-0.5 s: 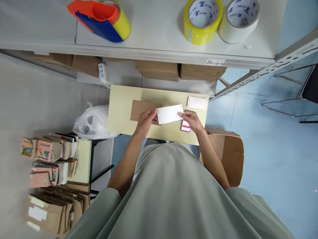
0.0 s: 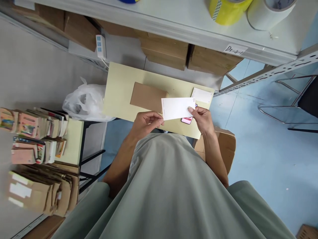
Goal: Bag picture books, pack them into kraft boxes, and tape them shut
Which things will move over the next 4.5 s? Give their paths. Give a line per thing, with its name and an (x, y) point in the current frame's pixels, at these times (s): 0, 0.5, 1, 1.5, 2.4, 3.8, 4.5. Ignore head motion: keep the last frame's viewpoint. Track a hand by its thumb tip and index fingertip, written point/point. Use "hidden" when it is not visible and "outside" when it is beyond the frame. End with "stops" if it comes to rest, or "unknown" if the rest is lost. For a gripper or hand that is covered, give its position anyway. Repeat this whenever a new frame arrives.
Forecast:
white adhesive label: (178, 108) (177, 107) (173, 108) (168, 110) (139, 109) (107, 103) (132, 112)
left hand: (165, 120)/(162, 123) (164, 119)/(163, 122) (168, 118)/(166, 121) (164, 120)/(165, 122) (101, 104)/(104, 104) (103, 106)/(108, 107) (116, 109)/(120, 112)
right hand: (189, 108)/(191, 116) (187, 106)/(190, 114) (184, 105)/(185, 107) (166, 120)/(164, 121) (148, 112)/(150, 116) (94, 112)/(103, 115) (143, 114)/(149, 119)

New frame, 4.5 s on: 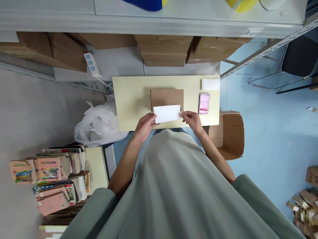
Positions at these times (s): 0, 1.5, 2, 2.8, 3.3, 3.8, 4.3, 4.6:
white adhesive label: (167, 114) (167, 101) (167, 100) (166, 99) (164, 100) (165, 101) (165, 100) (173, 103)
small kraft box: (167, 101) (167, 101) (167, 101) (167, 101) (167, 101) (166, 100) (167, 99) (176, 111)
left hand: (158, 114)/(156, 117) (157, 100)/(158, 102) (157, 100)/(158, 102) (157, 101)/(158, 102) (157, 101)/(156, 103) (158, 107)/(151, 104) (157, 107)/(148, 106) (160, 116)/(157, 116)
right hand: (179, 112)/(180, 116) (178, 102)/(177, 104) (176, 97)/(177, 98) (163, 104)/(164, 104) (157, 95)/(162, 102) (169, 107)/(172, 105) (178, 104)/(181, 102) (188, 114)/(188, 109)

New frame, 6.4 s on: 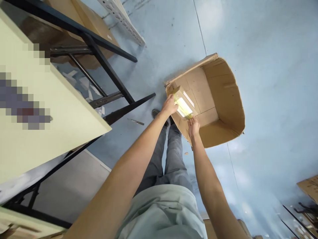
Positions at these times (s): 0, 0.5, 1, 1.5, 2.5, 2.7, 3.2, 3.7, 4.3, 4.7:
white adhesive label: (189, 99) (172, 75) (150, 44) (156, 55) hidden hidden hidden hidden hidden hidden
small kraft box: (183, 104) (167, 83) (148, 56) (155, 66) (161, 61) (161, 61) (161, 61) hidden hidden hidden
left hand: (176, 105)/(177, 96) (161, 76)/(157, 65) (139, 44)/(127, 29) (151, 55)/(140, 38) (118, 186)/(109, 161) outside/(52, 210) outside outside outside outside
right hand: (193, 117)/(190, 115) (177, 94)/(173, 93) (157, 71)/(154, 69) (159, 75)/(156, 73) (129, 176)/(125, 167) outside/(46, 238) outside outside outside outside

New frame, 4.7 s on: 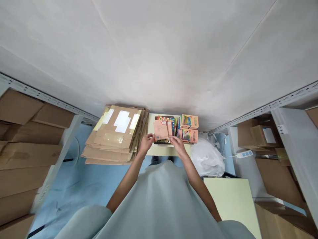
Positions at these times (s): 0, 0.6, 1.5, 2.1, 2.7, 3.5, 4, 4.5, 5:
pink picture book: (161, 130) (161, 131) (194, 166) outside outside outside outside outside outside
left hand: (156, 135)/(154, 134) (157, 136)/(155, 136) (185, 177)/(188, 176) outside/(245, 232) outside outside outside outside outside
right hand: (169, 137)/(168, 137) (162, 138)/(163, 138) (185, 170)/(186, 168) outside outside outside outside outside outside

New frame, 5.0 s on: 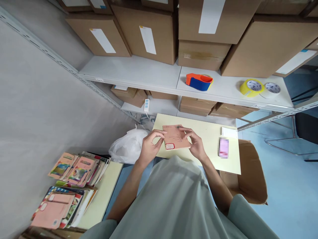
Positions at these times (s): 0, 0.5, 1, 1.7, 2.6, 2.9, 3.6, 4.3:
pink picture book: (175, 137) (174, 138) (173, 134) (172, 137) (164, 125) stops
thin white foam bag: hidden hidden hidden hidden hidden hidden (120, 146) (129, 132)
left hand: (164, 137)/(163, 139) (164, 137)/(166, 135) (167, 133)/(166, 135) (165, 134)/(164, 130) (144, 141)/(144, 135) unknown
right hand: (183, 139)/(183, 140) (185, 135)/(182, 134) (181, 133)/(185, 142) (180, 132)/(182, 133) (161, 135)/(163, 135) (154, 141)/(156, 141) (121, 151)/(124, 141) (121, 129)/(131, 130)

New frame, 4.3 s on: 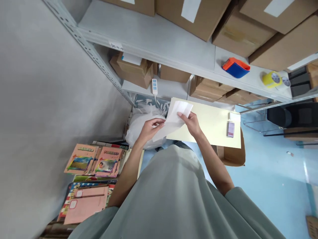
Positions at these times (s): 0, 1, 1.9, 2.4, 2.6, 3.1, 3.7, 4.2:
thin white foam bag: (176, 116) (212, 120) (214, 120) (212, 121) (212, 122) (215, 125) (208, 123) (201, 123)
left hand: (167, 124)/(165, 122) (208, 116)/(207, 117) (216, 120)/(215, 121) (216, 126)/(216, 122) (213, 128)/(212, 128) (204, 124)/(198, 124) (194, 116)/(192, 117) (189, 118)/(187, 119)
right hand: (178, 112)/(177, 113) (218, 116)/(215, 118) (222, 123)/(219, 123) (221, 126)/(217, 127) (223, 125)/(218, 125) (231, 121)/(227, 124) (220, 120)/(221, 125) (217, 121)/(215, 121)

